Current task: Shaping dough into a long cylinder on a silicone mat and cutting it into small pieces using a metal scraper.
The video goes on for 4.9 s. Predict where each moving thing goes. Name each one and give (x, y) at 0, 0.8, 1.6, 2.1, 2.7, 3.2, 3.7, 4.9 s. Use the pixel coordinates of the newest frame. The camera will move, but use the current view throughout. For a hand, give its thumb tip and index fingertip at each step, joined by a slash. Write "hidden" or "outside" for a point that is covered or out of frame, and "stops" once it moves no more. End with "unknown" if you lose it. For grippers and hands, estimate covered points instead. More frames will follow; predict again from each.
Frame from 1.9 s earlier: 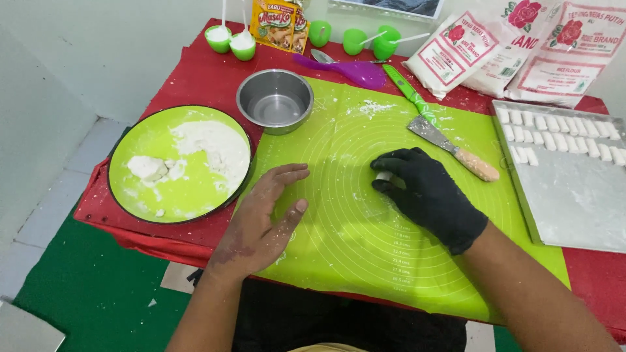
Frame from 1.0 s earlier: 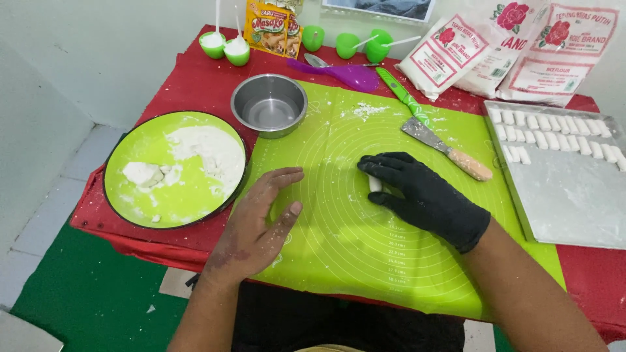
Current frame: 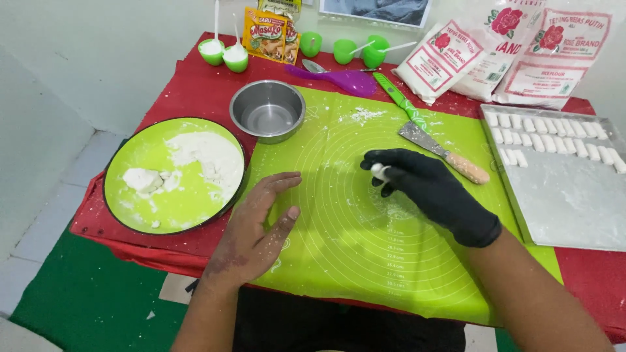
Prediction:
small white dough piece: (379, 172) (415, 178) (411, 163) (406, 160) (400, 156) hidden hidden (384, 172)
left hand: (291, 204)/(302, 178) (292, 202)/(302, 178) (292, 203)/(301, 179) (293, 202)/(302, 178) (290, 203)/(301, 179) (291, 202)/(302, 177) (285, 211)/(296, 181) (217, 299)/(204, 292)
right hand: (382, 169)/(371, 157) (401, 148)/(395, 168) (404, 140)/(394, 150) (396, 151)/(385, 147) (394, 152)/(386, 145) (404, 133)/(401, 174) (395, 152)/(384, 158) (381, 171)/(381, 147)

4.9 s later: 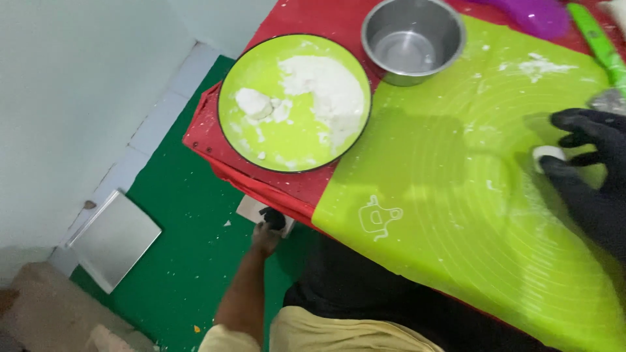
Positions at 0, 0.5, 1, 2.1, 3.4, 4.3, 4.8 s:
small white dough piece: (548, 157) (541, 158) (534, 159) hidden hidden hidden hidden
loose black glove: (274, 218) (264, 215) (214, 250) (591, 173) (548, 182) (550, 149) (558, 189)
left hand: (279, 230)/(269, 220) (262, 216)/(261, 216) (204, 232)/(211, 227) (573, 156)/(590, 132) (549, 136)/(559, 79) (587, 153)/(573, 54) (578, 222)/outside

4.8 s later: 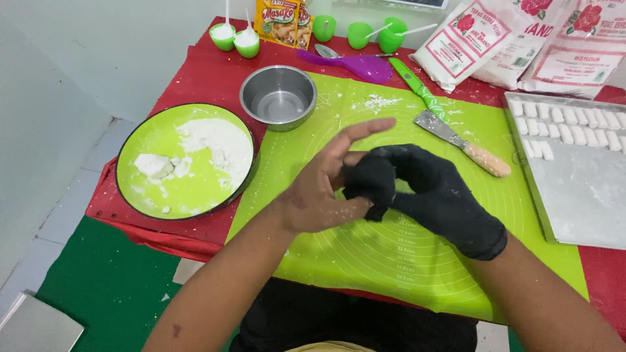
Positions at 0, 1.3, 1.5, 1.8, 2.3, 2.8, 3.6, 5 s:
loose black glove: (372, 183) (408, 155) (407, 165) (409, 153) (374, 148) (385, 171) (391, 162) (390, 174)
left hand: (377, 201)/(388, 123) (360, 152)/(353, 139) (369, 150)/(356, 124) (373, 164)/(355, 113) (370, 160)/(344, 97) (361, 149)/(352, 111) (344, 139)/(339, 110) (372, 166)/(393, 158)
right hand: (380, 201)/(377, 154) (487, 121)/(475, 122) (473, 124)/(463, 122) (478, 119)/(459, 115) (379, 188)/(409, 143) (415, 154)/(421, 148) (437, 137)/(432, 138) (397, 161)/(405, 161)

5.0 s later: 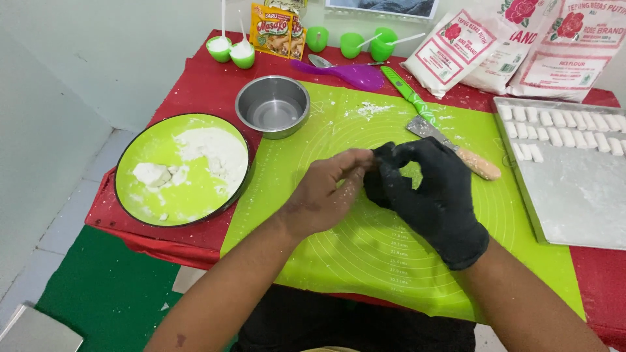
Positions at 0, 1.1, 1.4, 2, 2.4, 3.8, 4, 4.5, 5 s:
loose black glove: (379, 176) (370, 155) (378, 158) (376, 168) (390, 169) (405, 79) (405, 86) (384, 95) (378, 66)
left hand: (362, 168)/(382, 161) (318, 138)/(341, 133) (338, 142)/(342, 145) (342, 165)/(340, 138) (362, 164)/(362, 155) (391, 102)/(392, 96) (401, 79)/(400, 66) (379, 97)/(382, 86) (370, 88)/(376, 80)
right hand: (386, 163)/(393, 163) (413, 152)/(406, 147) (394, 154)/(406, 137) (411, 154)/(414, 137) (405, 164)/(409, 138) (442, 58)/(442, 17) (439, 51)/(442, 3) (420, 81)/(421, 54) (379, 124)/(416, 108)

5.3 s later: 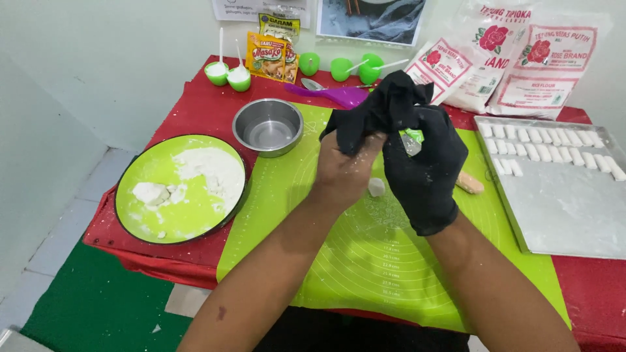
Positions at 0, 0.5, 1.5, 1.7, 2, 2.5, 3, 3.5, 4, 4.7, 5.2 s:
loose black glove: (377, 108) (360, 110) (385, 104) (386, 103) (378, 109) (350, 120) (373, 117) (385, 106) (375, 128) (377, 123) (381, 118)
left hand: (387, 121)/(388, 132) (348, 121)/(348, 112) (351, 134)/(377, 102) (360, 134)/(377, 108) (360, 127)/(364, 121) (341, 120)/(343, 112) (349, 121)/(373, 113) (338, 104)/(383, 99) (358, 108)/(392, 128) (386, 131)/(398, 136) (373, 124)/(387, 137)
right hand: (394, 122)/(403, 122) (387, 132)/(398, 131) (435, 111)/(444, 107) (444, 109)/(449, 108) (424, 114)/(434, 115) (384, 136)/(390, 142) (404, 125)/(414, 119) (408, 122)/(416, 120) (376, 139)/(379, 120) (398, 120)/(406, 125) (392, 129)/(397, 126)

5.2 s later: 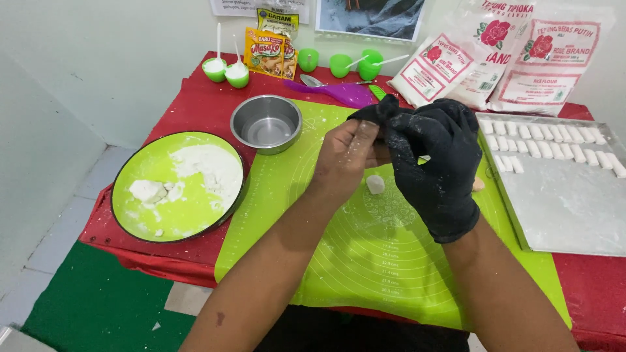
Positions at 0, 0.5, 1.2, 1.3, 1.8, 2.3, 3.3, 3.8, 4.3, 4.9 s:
loose black glove: (379, 114) (371, 115) (366, 120) (365, 120) (360, 108) (372, 123) (392, 126) (365, 136) (340, 173) hidden
left hand: (371, 120)/(385, 134) (375, 119)/(387, 134) (362, 126)/(387, 122) (361, 128)/(388, 122) (346, 112)/(380, 98) (389, 137)/(390, 112) (365, 109)/(362, 100) (359, 114)/(366, 94) (338, 164)/(351, 151) (190, 287)/(188, 276)
right hand: (389, 125)/(395, 122) (383, 126)/(389, 115) (381, 131)/(383, 134) (384, 129)/(386, 132) (393, 125)/(405, 97) (425, 118)/(418, 107) (424, 113)/(426, 101) (366, 157)/(383, 113) (401, 122)/(395, 116) (369, 207)/(360, 181)

